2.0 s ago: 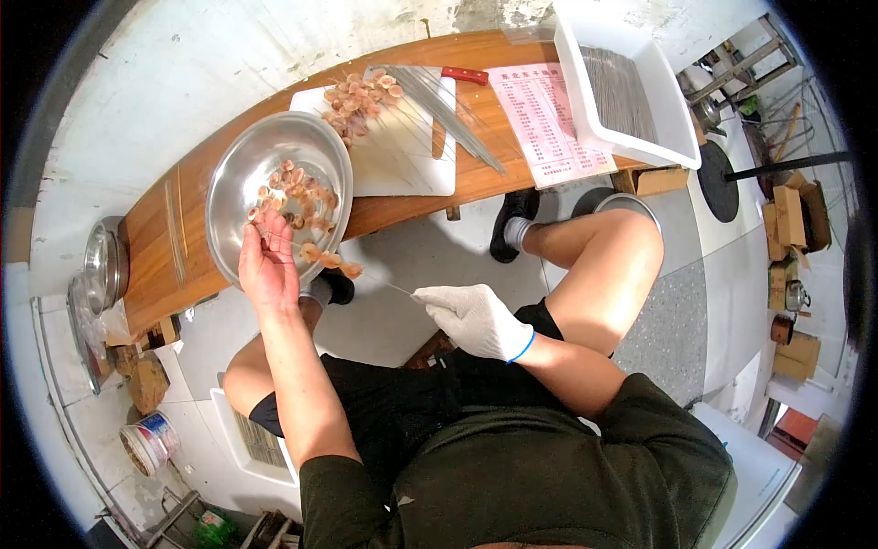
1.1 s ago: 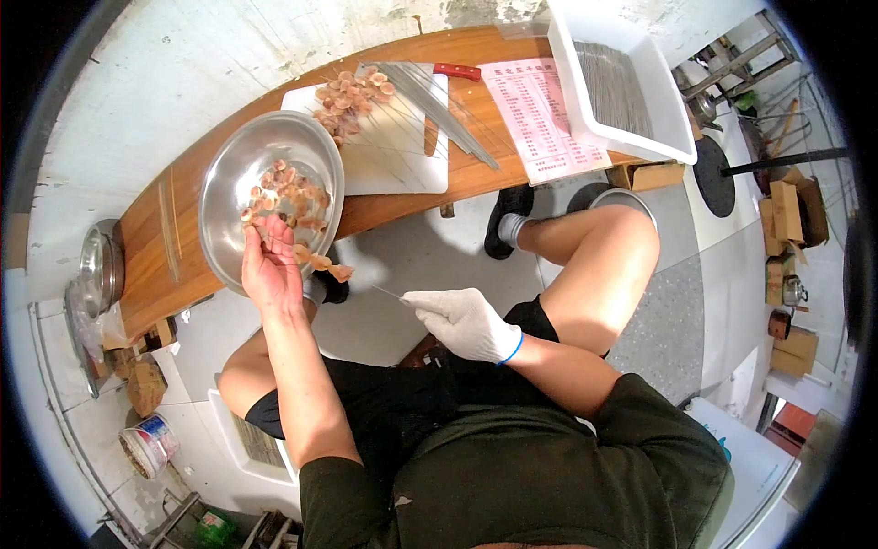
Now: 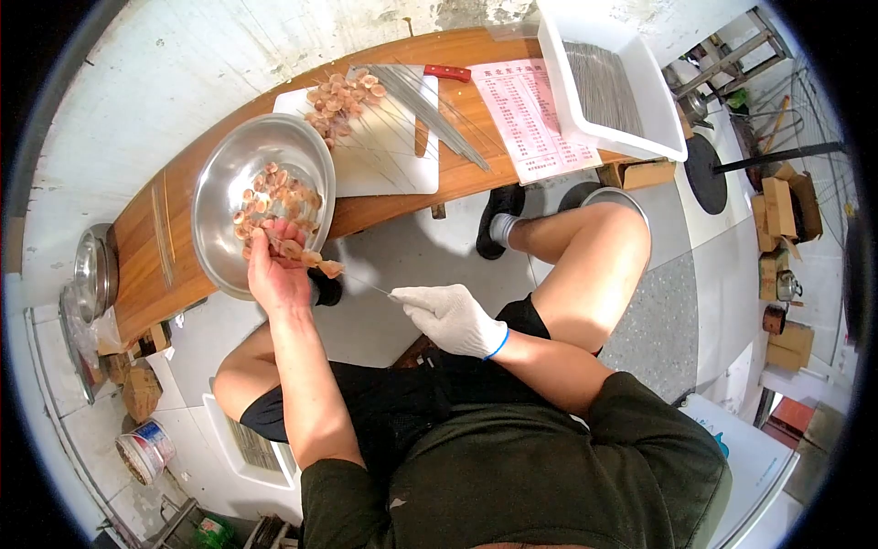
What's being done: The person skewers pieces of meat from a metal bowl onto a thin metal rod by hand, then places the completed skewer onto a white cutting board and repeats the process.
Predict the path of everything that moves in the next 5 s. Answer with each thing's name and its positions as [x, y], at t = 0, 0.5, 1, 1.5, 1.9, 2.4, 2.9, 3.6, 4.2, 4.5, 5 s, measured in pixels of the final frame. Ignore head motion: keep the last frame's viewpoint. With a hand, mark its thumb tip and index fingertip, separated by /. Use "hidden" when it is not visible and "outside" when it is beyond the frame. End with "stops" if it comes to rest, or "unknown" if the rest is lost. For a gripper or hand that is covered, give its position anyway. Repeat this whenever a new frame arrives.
metal skewer loaded with meat: [333, 269] [332, 264] [329, 259] [328, 252] [329, 245] [339, 227] [356, 121] hidden hidden hidden hidden
thin metal skewer: hidden hidden hidden hidden hidden hidden hidden hidden hidden [381, 116] [321, 208]
small slice of raw meat: [263, 229] [277, 237] [270, 233] [278, 225] [290, 221] [298, 201] hidden hidden hidden hidden hidden
left hand: [254, 232]/[269, 222] [262, 232]/[278, 222] [250, 239]/[272, 217] [259, 228]/[280, 211] [285, 228]/[300, 216] [271, 224]/[289, 213] [223, 209]/[236, 203] [216, 209]/[228, 199] [225, 204]/[236, 196] [279, 194]/[288, 190] [302, 197]/[315, 192]
right hand: [411, 310]/[400, 295] [409, 307]/[398, 292] [406, 300]/[392, 289] [404, 296]/[391, 292] [399, 290]/[387, 285] [409, 274]/[396, 270] [387, 136]/[383, 137] [446, 127]/[452, 125] [446, 117]/[455, 127] [423, 148]/[417, 166] [390, 248]/[392, 267]

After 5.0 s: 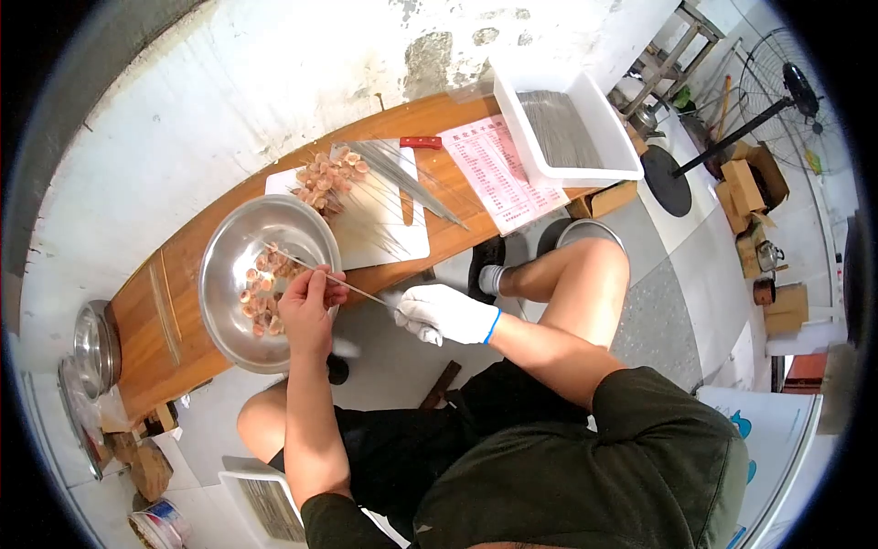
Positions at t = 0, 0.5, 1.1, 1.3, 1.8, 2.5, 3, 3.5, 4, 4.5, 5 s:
thin metal skewer: [336, 280] [329, 291] [330, 286] [333, 290] [338, 301] [346, 316] [353, 310] [354, 297] [361, 298] [366, 271] [366, 279]
thin metal skewer: [333, 277] [306, 278] [312, 266] [350, 233] [429, 175] [440, 181] stops
left hand: [317, 271]/[327, 266] [302, 279]/[315, 275] [307, 276]/[316, 275] [295, 273]/[303, 270] [214, 297]/[224, 294] [334, 308]/[349, 314] [341, 298]/[356, 308] [344, 288]/[359, 295] [346, 287]/[361, 293] [253, 295]/[255, 297] [248, 308]/[247, 305]
right hand: [403, 308]/[406, 325] [390, 314]/[394, 331] [397, 309]/[397, 321] [430, 235]/[431, 237] [439, 184]/[448, 181] [432, 346]/[414, 347] [435, 344]/[419, 344] [434, 332]/[417, 333] [437, 332]/[418, 331] [439, 314]/[423, 309] [438, 319]/[422, 314]

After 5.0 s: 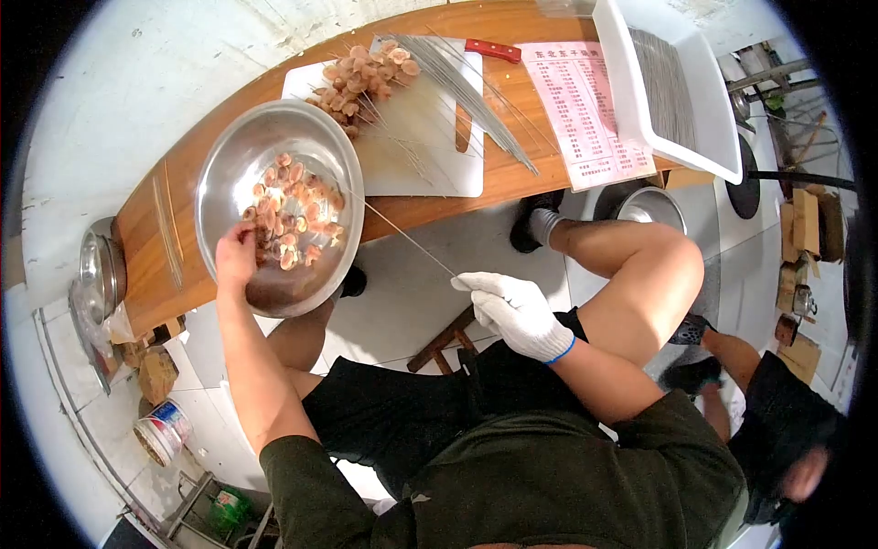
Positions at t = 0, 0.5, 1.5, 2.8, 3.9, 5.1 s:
thin metal skewer: [395, 228] [394, 220] [383, 232] [375, 242] [352, 300] [356, 304]
small slice of raw meat: hidden hidden hidden [265, 214] [258, 254] [255, 258]
left hand: [251, 234]/[251, 229] [243, 226]/[249, 221] [223, 248]/[221, 240] [268, 222]/[266, 211] [252, 269]/[260, 246] [246, 270]/[255, 250]
right hand: [479, 299]/[460, 284] [478, 288]/[465, 268] [473, 301]/[456, 281] [462, 303]/[449, 285] [461, 347]/[442, 326] unknown

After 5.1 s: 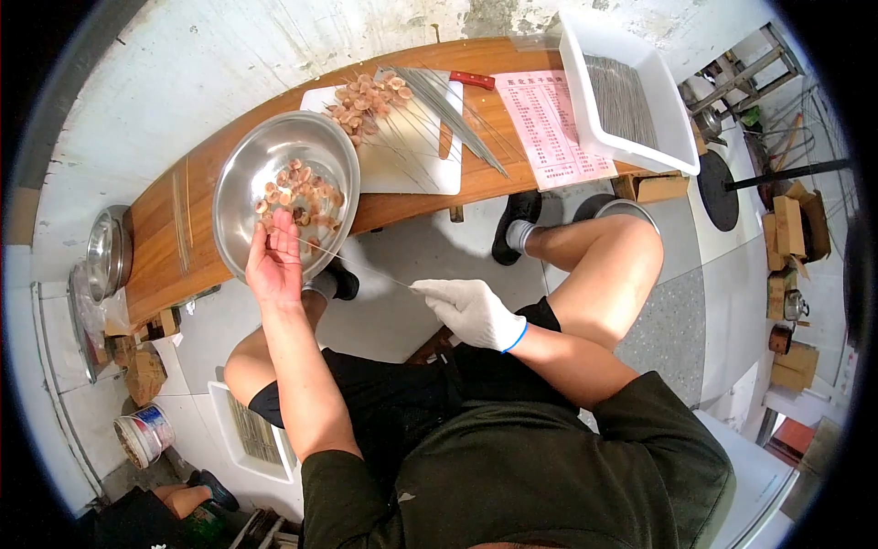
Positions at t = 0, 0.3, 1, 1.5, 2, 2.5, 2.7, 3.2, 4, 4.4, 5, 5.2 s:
thin metal skewer: [346, 257] [346, 259] [348, 274] [360, 291] [364, 285] [362, 289] [365, 290] [369, 288] [366, 293] [368, 288] [377, 283] [380, 283]
small slice of raw meat: [266, 221] [268, 219] [270, 225] [289, 241] [293, 243] [292, 242] [283, 242] [280, 237] [292, 245] [296, 243] [313, 243] [328, 245]
left hand: [257, 229]/[267, 216] [259, 226]/[269, 216] [261, 230]/[273, 220] [279, 243]/[292, 238] [285, 244]/[300, 240] [284, 242]/[297, 238] [274, 243]/[285, 237] [270, 239]/[282, 232] [285, 246]/[297, 241] [289, 244]/[302, 239] [306, 242]/[319, 239] [321, 241]/[335, 238]

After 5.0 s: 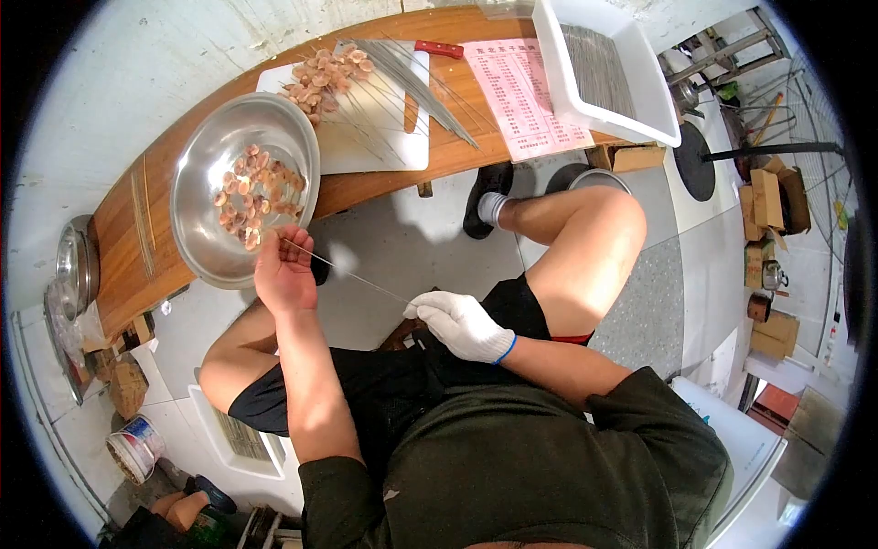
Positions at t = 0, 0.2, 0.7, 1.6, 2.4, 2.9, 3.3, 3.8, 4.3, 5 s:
thin metal skewer: [344, 272] [348, 271] [345, 235] [342, 232] [328, 261] stops
small slice of raw meat: [274, 233] [290, 234] [308, 210] [303, 207] [281, 239] stops
small slice of raw meat: hidden hidden hidden [219, 223] [238, 223] stops
left hand: [267, 234]/[281, 229] [282, 231]/[297, 226] [203, 212]/[201, 204] [222, 230]/[221, 229] [228, 225]/[241, 214] [227, 228]/[241, 210] [226, 226]/[245, 214] [225, 228]/[244, 219] [225, 228]/[243, 220] [232, 225]/[248, 219]
right hand: [424, 313]/[414, 314] [420, 311]/[409, 311] [428, 286]/[417, 287] [425, 284]/[413, 284] [416, 300]/[407, 296] [416, 300]/[407, 295] [417, 300]/[409, 296] stops

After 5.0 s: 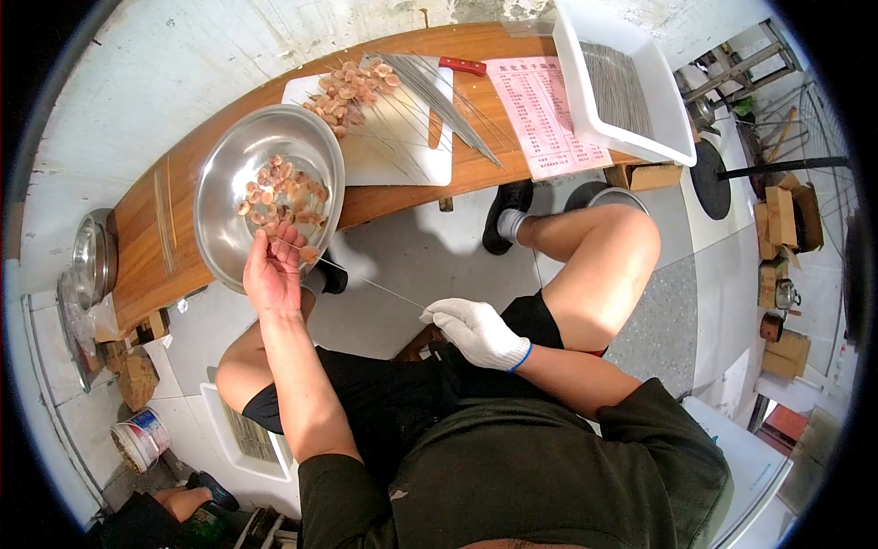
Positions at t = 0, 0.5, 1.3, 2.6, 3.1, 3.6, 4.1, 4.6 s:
small slice of raw meat: [309, 254] [311, 255] [322, 261] [291, 248] [302, 251] [313, 254] stops
small slice of raw meat: [268, 232] [275, 233] [288, 236] [261, 227] [268, 230] [276, 234] [284, 233] [288, 237]
left hand: [258, 232]/[274, 227] [268, 234]/[283, 230] [279, 237]/[294, 232] [249, 229]/[263, 222] [259, 226]/[273, 218] [269, 234]/[283, 227] [274, 233]/[290, 229] [279, 236]/[295, 234]

